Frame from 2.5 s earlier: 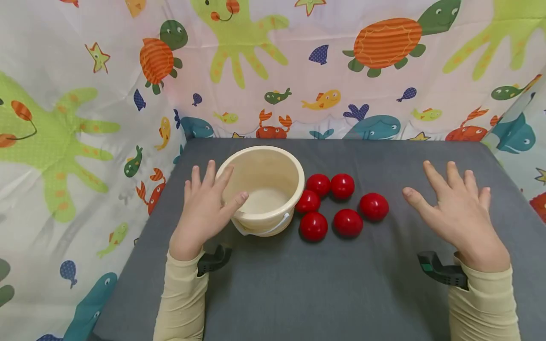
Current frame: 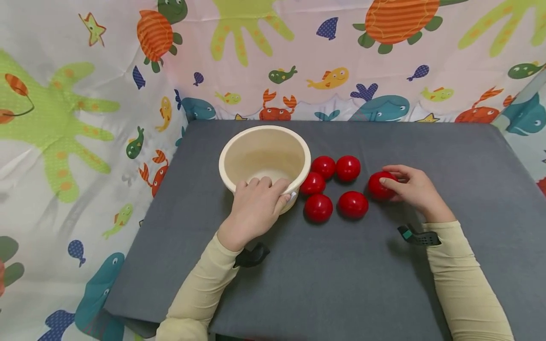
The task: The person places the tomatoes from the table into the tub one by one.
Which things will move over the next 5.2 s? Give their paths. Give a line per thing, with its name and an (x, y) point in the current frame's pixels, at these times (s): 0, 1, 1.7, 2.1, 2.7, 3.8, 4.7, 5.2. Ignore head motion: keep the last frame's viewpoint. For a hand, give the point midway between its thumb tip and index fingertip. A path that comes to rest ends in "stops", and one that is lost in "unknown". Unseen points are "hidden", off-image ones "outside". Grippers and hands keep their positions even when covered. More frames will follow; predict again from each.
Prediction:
red tomato: (382, 186) (282, 137) (265, 159) (266, 163) hidden hidden hidden hidden
right hand: (381, 174) (280, 128) (260, 152) (261, 156) (276, 141) (393, 165) (360, 188) (350, 196)

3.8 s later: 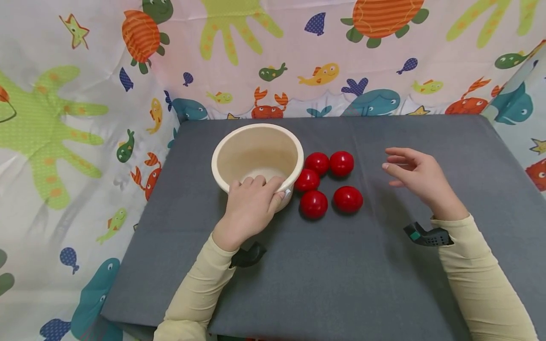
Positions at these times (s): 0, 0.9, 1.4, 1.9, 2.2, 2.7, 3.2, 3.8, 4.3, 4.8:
red tomato: (347, 199) (347, 199) (345, 199) (345, 198) (351, 190) (355, 146) (300, 133) (254, 149) (254, 161) (255, 162)
right hand: (384, 159) (353, 183) (344, 191) (344, 192) (350, 181) (357, 137) (301, 124) (253, 142) (252, 154) (252, 157)

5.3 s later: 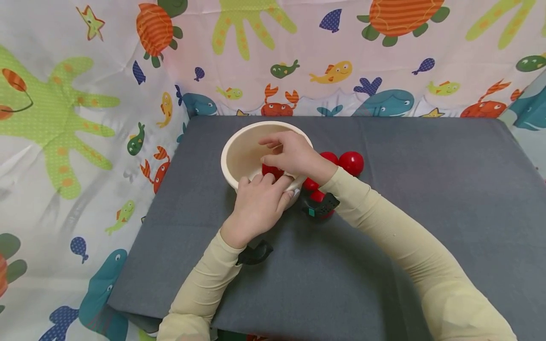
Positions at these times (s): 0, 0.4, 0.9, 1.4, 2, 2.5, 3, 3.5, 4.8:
red tomato: (352, 163) (352, 163) (352, 163) (352, 163) (352, 163) (352, 163) (353, 166) (352, 164) (347, 137)
right hand: (263, 151) (263, 148) (295, 124) (356, 111) (368, 134) (359, 148) (354, 154) (351, 156) (347, 128)

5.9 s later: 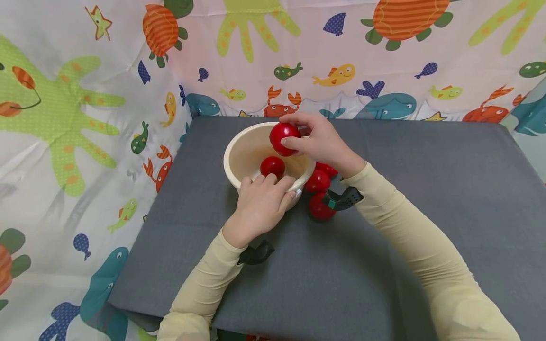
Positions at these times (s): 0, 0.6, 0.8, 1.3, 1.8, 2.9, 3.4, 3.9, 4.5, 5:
red tomato: (285, 139) (277, 151) (277, 151) (257, 177) stops
right hand: (284, 132) (275, 146) (274, 146) (275, 145) (276, 143) (356, 122) (352, 136) (339, 151) (331, 156) (331, 157)

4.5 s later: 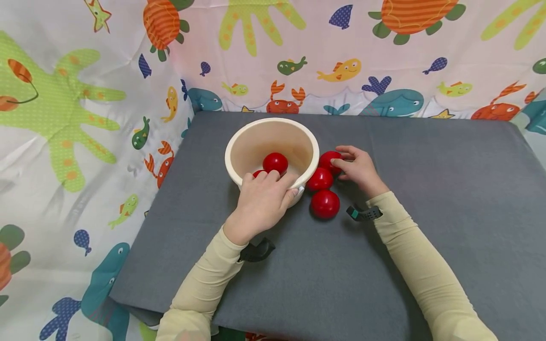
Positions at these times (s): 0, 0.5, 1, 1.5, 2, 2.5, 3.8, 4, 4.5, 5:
red tomato: (331, 162) (332, 162) (335, 160) (342, 147) (349, 126) (323, 111) (292, 167) stops
right hand: (335, 154) (335, 155) (340, 151) (350, 138) (356, 115) (330, 101) (290, 133) (308, 124) (352, 119) (343, 143)

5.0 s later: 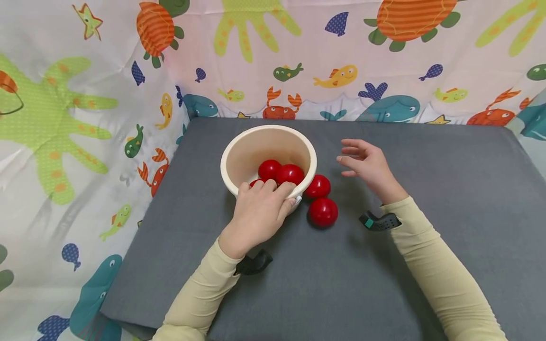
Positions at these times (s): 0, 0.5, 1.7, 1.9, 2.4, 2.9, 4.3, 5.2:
red tomato: (318, 187) (318, 187) (318, 186) (320, 183) (335, 158) (333, 129) (258, 171) (258, 171)
right hand: (340, 150) (325, 166) (318, 174) (321, 170) (339, 145) (337, 114) (275, 146) (325, 128)

